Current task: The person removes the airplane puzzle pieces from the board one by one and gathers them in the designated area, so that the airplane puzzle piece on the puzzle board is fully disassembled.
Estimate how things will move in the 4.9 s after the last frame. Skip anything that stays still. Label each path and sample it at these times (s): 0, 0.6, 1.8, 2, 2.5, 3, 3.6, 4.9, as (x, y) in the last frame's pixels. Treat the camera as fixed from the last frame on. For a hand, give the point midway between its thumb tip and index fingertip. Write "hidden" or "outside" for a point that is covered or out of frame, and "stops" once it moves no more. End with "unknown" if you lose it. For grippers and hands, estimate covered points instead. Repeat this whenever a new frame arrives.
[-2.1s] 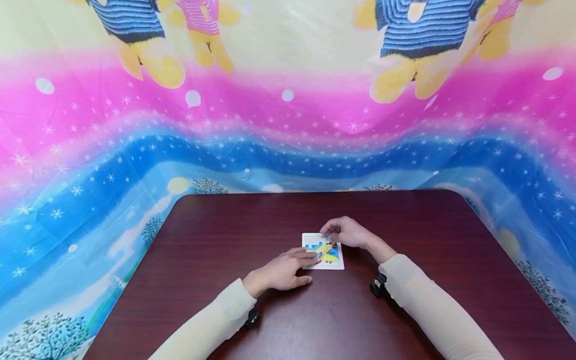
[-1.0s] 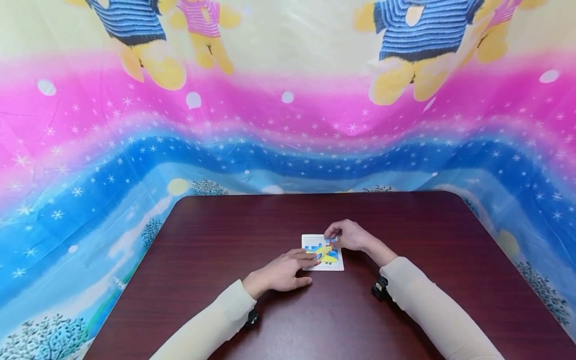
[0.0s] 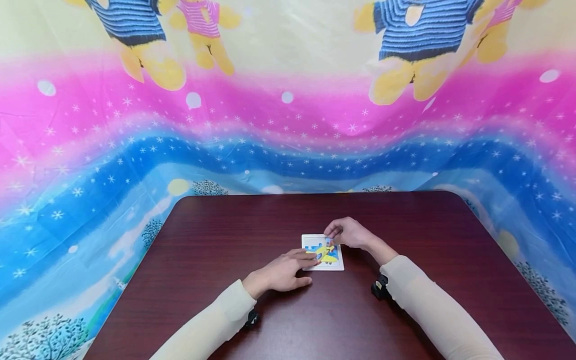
blue puzzle piece with orange and yellow tab: (331, 241) (331, 241) (354, 238) (361, 236) (377, 234) (385, 236) (386, 237) hidden
right hand: (332, 240) (331, 237) (356, 229) (362, 227) (377, 226) (385, 227) (387, 228) (359, 232)

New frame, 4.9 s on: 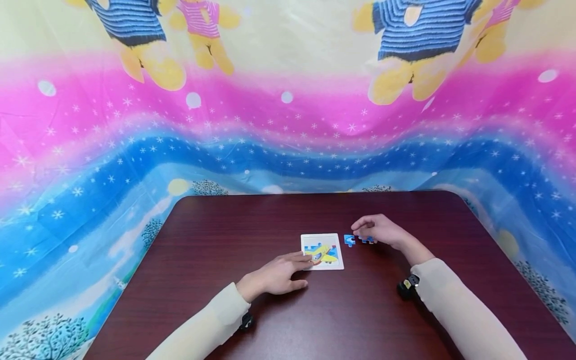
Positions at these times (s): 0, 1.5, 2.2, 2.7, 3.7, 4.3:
right hand: (359, 231) (323, 240) (317, 244) stops

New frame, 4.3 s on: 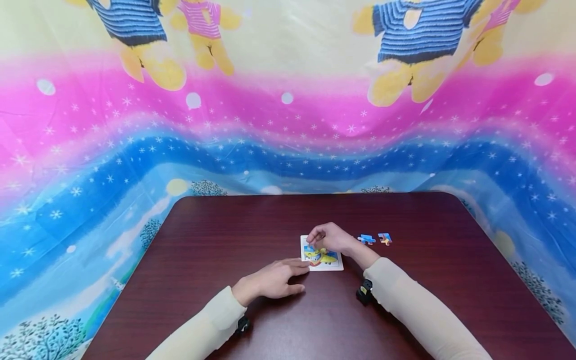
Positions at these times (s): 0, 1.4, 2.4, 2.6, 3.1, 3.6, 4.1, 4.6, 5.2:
blue puzzle piece with yellow bottom edge: (311, 250) (334, 248) (351, 254) stops
right hand: (313, 246) (337, 242) (354, 247) (354, 249) (353, 247) (342, 244) (330, 243) (324, 244) (322, 243)

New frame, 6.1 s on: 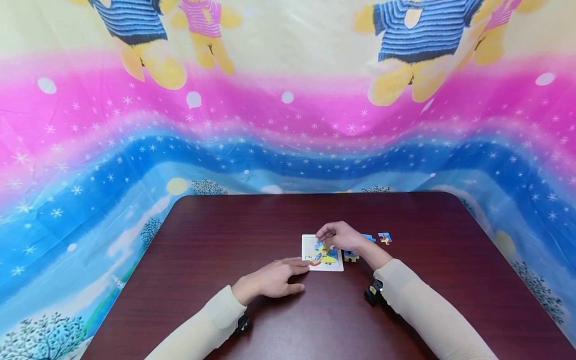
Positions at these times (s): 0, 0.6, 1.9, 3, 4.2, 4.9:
mostly yellow puzzle piece with blue patches: (322, 248) (322, 248) (329, 247) (360, 250) (368, 254) (368, 258)
right hand: (324, 242) (323, 243) (333, 241) (365, 243) (370, 244) (349, 243)

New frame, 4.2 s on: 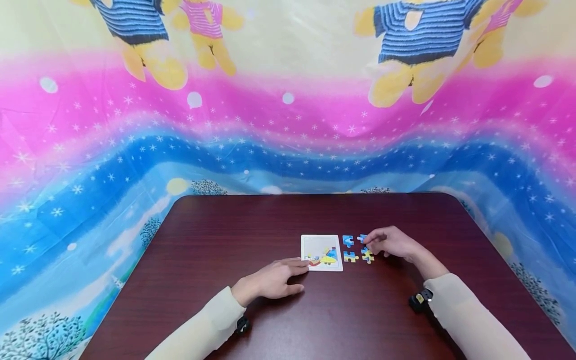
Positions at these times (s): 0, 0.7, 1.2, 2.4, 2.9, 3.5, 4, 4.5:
blue puzzle piece with yellow left side: (331, 253) (331, 253) (331, 253) (332, 253) (332, 252) (331, 251) (336, 251) (347, 251)
right hand: (370, 245) (349, 244) (338, 245) (336, 246) (335, 246) (335, 247) (341, 245) (351, 244)

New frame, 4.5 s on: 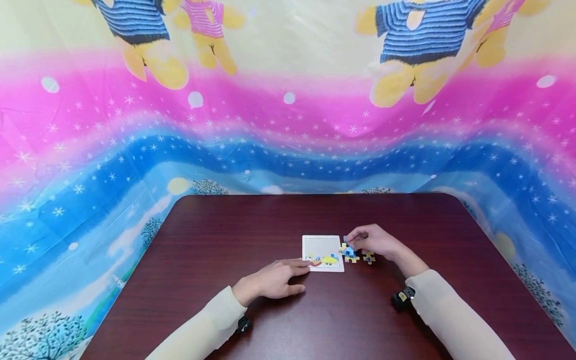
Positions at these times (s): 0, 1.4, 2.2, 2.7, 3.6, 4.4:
blue puzzle piece with yellow left side: (347, 251) (384, 253) (386, 256) stops
right hand: (352, 244) (389, 247) (391, 249) (385, 247) (374, 245) (363, 245)

